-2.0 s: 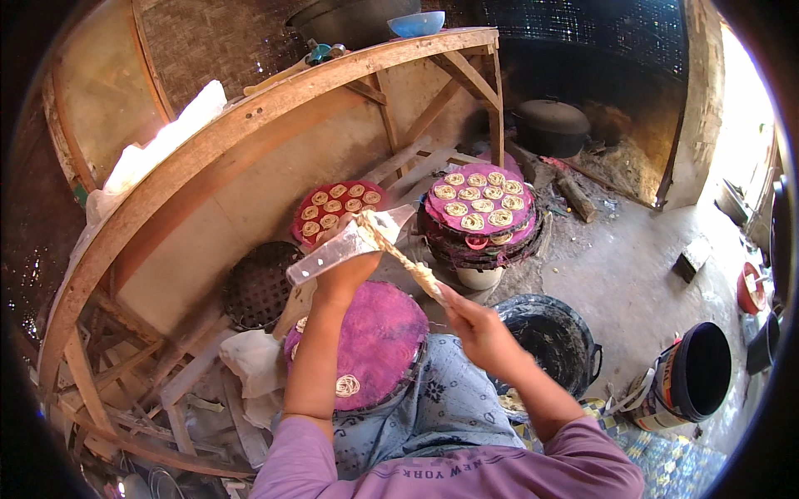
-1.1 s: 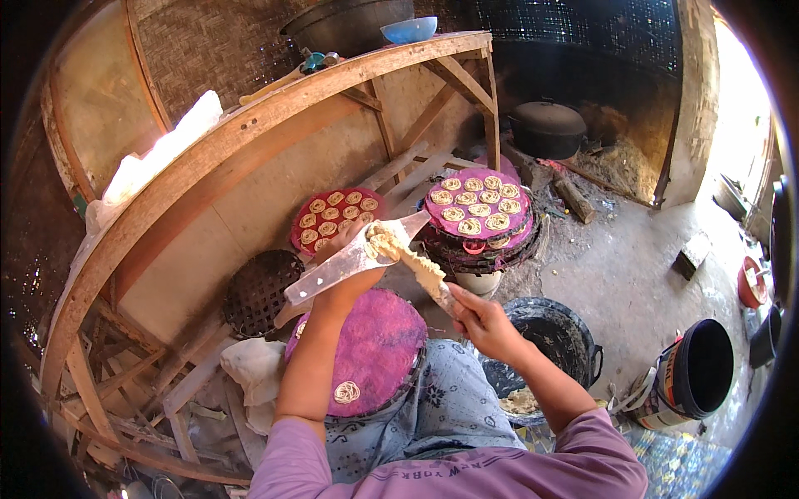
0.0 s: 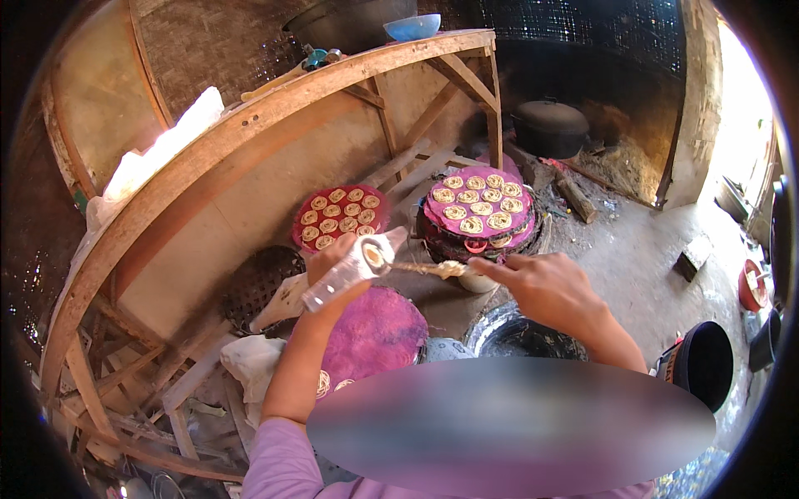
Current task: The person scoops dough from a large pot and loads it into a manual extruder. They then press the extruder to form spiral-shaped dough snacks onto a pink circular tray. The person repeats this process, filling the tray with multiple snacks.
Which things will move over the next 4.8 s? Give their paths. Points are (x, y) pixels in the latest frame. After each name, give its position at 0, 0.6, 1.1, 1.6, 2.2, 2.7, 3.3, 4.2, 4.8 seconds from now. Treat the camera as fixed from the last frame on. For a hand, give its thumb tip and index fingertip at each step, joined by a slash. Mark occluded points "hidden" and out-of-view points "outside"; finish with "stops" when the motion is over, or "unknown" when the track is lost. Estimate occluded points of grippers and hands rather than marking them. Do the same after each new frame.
extruder barrel with brass tube and flat wooden handles: (370, 256) (401, 242) (393, 237) (236, 271) (332, 327) (405, 403) (335, 357) (327, 369) (359, 352)
pale wooden extruder plunger: (287, 299) (323, 306) (314, 286) (317, 285) (462, 338) (376, 377) (340, 313) (334, 345) (365, 328)
flat wooden dough spatula: (442, 269) (407, 228) (440, 271) hidden hidden hidden (539, 405) stops
left hand: (380, 256)/(364, 247) (418, 246)/(402, 230) (398, 236)/(380, 231) (238, 261)/(242, 260) (352, 337)/(338, 318) (424, 423)/(429, 395) (226, 284)/(264, 261) (245, 324)/(264, 321) (274, 301)/(299, 294)
right hand: (515, 283)/(475, 256) (448, 282)/(437, 251) (470, 311)/(462, 292) (544, 418)/(550, 415) (499, 322)/(443, 346) (403, 412)/(384, 358) (407, 302)/(402, 375) (366, 342)/(385, 377) (407, 330)/(416, 365)

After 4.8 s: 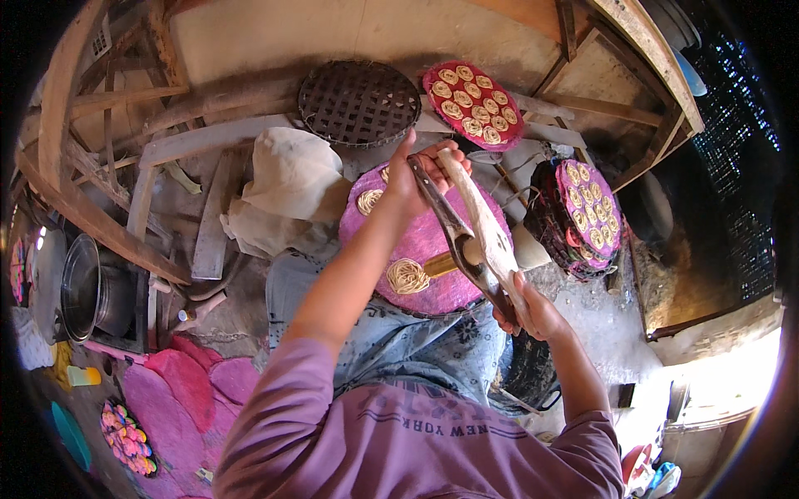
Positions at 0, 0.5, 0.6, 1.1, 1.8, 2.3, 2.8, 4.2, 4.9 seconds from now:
extruder barrel with brass tube and flat wooden handles: (463, 252) (455, 256) (455, 256) (457, 251) (518, 262) (533, 264) (481, 271) (487, 268) (486, 263)
pale wooden extruder plunger: (492, 237) (489, 246) (487, 247) (486, 248) (553, 268) (567, 273) (520, 270) (506, 254) (511, 261)
left hand: (407, 128)/(451, 147) (430, 237)/(429, 236) (430, 238)/(429, 236) (421, 237)/(412, 241) (393, 274)/(391, 275) (398, 271)/(393, 274) (429, 99)/(501, 119) (419, 145)/(451, 167) (468, 240)/(457, 255)
right hand: (522, 270)/(493, 302) (517, 283)/(489, 309) (513, 283)/(489, 310) (513, 284)/(488, 297) (562, 306)/(510, 302) (571, 311)/(520, 302) (545, 309)/(499, 326) (537, 281)/(519, 316) (537, 292)/(513, 315)

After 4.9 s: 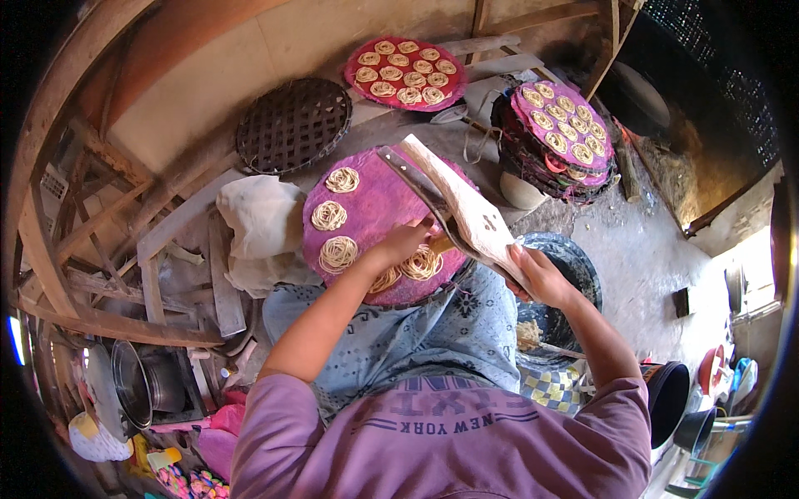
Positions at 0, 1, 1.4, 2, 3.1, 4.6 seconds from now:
extruder barrel with brass tube and flat wooden handles: (451, 232) (410, 216) (379, 213) (393, 219) (415, 192) (470, 216)
pale wooden extruder plunger: (477, 220) (427, 189) (385, 186) (400, 194) (435, 173) (490, 229)
left hand: (432, 213)/(435, 229) (289, 125)/(327, 123) (273, 154)/(296, 157) (284, 156)/(309, 161) (383, 189)/(389, 204) (430, 220)/(398, 162)
right hand: (514, 243)/(504, 274) (471, 201)/(473, 253) (423, 189)/(445, 231) (440, 198)/(460, 235) (466, 192)/(462, 213) (486, 255)/(485, 272)

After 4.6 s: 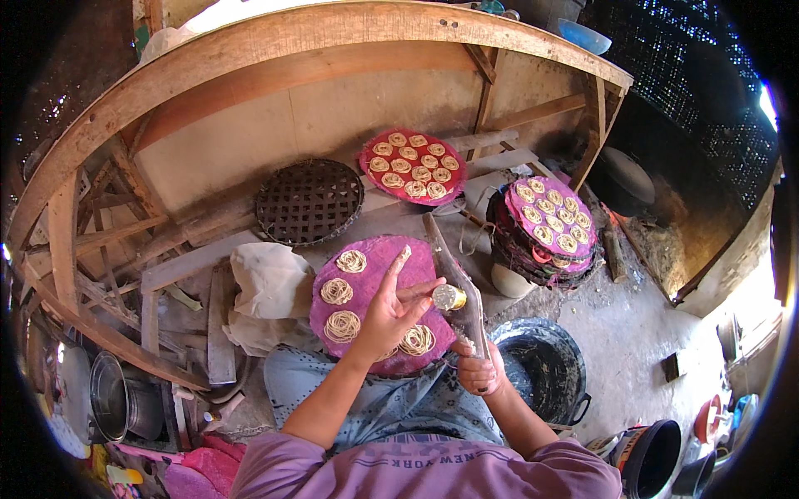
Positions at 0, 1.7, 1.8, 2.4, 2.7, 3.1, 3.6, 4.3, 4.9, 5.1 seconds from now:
extruder barrel with brass tube and flat wooden handles: (462, 301) (449, 306) (449, 306) (447, 307) (443, 308) (415, 310) (383, 275) (381, 263) (379, 278) (378, 277)
pale wooden extruder plunger: (478, 312) hidden hidden hidden hidden (430, 292) (399, 255) (383, 239) (383, 260) (385, 260)
left hand: (429, 302)/(405, 251) (448, 297)/(434, 238) (447, 296)/(433, 238) (432, 294)/(399, 236) (173, 273)/(147, 268) (283, 270)/(274, 249) (286, 195)/(331, 174) (289, 217)/(318, 192) (293, 227)/(319, 210) (290, 226)/(314, 209)
right hand: (474, 334)/(472, 349) (459, 358)/(464, 362) (459, 358)/(464, 363) (459, 356)/(464, 362) (458, 352)/(459, 363) (461, 319)/(440, 362) (433, 260)/(434, 302) (409, 233)/(437, 268) (411, 250)/(428, 287) (431, 238)/(397, 277)

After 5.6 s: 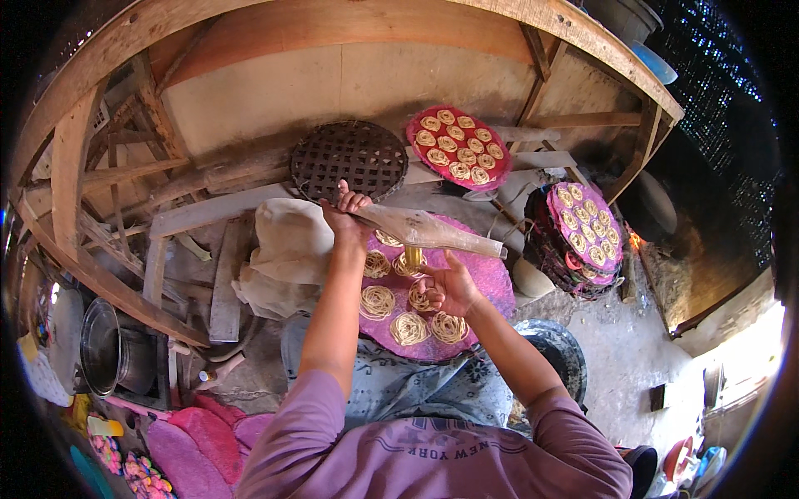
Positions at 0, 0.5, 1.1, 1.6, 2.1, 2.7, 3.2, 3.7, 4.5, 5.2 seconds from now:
extruder barrel with brass tube and flat wooden handles: (412, 248) (394, 252) (454, 281) (453, 288) (524, 410) (524, 359) (561, 330) (576, 338) (572, 349) (588, 350)
pale wooden extruder plunger: (416, 227) (399, 228) (482, 260) (481, 270) (502, 387) (587, 397) (584, 364) (600, 329) (586, 322) (575, 295)
flat wooden dough spatula: (539, 429) (539, 429) (539, 429) (539, 429) (539, 429) (539, 429) (539, 429) (502, 423) (497, 402) (605, 379)
left hand: (316, 196)/(338, 183) (267, 150)/(306, 135) (292, 283)/(265, 261) (305, 428)/(280, 393) (520, 398)/(508, 416) (530, 368)/(526, 358) (569, 351)/(585, 323) (583, 354)/(593, 331) (575, 349)/(581, 338) (589, 344)/(594, 334)
right hand: (445, 248)/(411, 266) (442, 251)/(426, 255) (519, 288)/(507, 294) (511, 304)/(498, 313) (539, 344)/(507, 355) (633, 356)/(624, 351) (541, 396)/(536, 395) (506, 432)/(505, 431) (503, 413)/(502, 408) (611, 398)/(610, 386)

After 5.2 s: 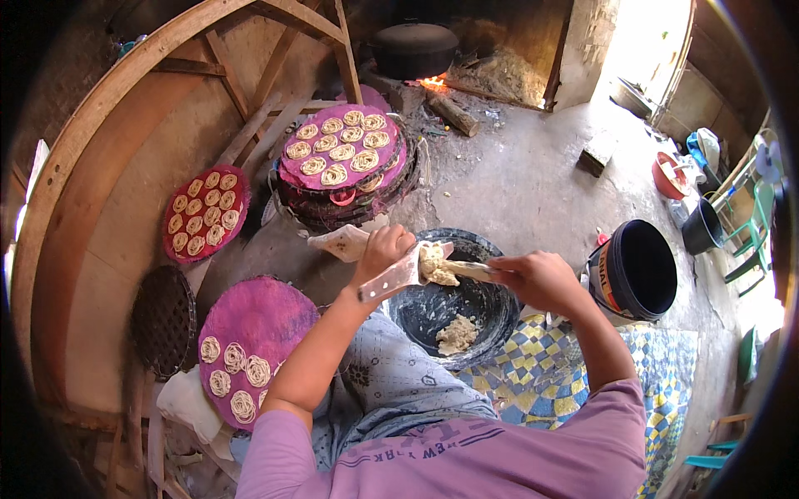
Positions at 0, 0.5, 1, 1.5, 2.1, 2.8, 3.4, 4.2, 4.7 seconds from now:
extruder barrel with brass tube and flat wooden handles: (422, 263) (388, 239) (386, 216) (376, 212) (273, 300) (279, 374) (240, 334) (220, 321) (225, 311)
pale wooden extruder plunger: (348, 242) (316, 245) (320, 253) (314, 250) (372, 332) (255, 338) (234, 287) (211, 301) (216, 287)
flat wooden dough spatula: (471, 268) (457, 251) (432, 264) (441, 276) (486, 334) stops
left hand: (418, 256)/(409, 246) (394, 239)/(383, 227) (397, 218)/(389, 212) (385, 215)/(375, 208) (269, 290)/(266, 283) (300, 381)/(291, 366) (144, 352)/(157, 308) (144, 312)/(155, 302) (203, 306)/(224, 304)
right hand: (499, 279)/(487, 265) (516, 282)/(498, 253) (468, 300)/(459, 268) (467, 307)/(458, 288) (416, 301)/(370, 337) (297, 377)/(259, 312) (262, 284)/(274, 337) (226, 295)/(254, 315) (237, 292)/(257, 310)

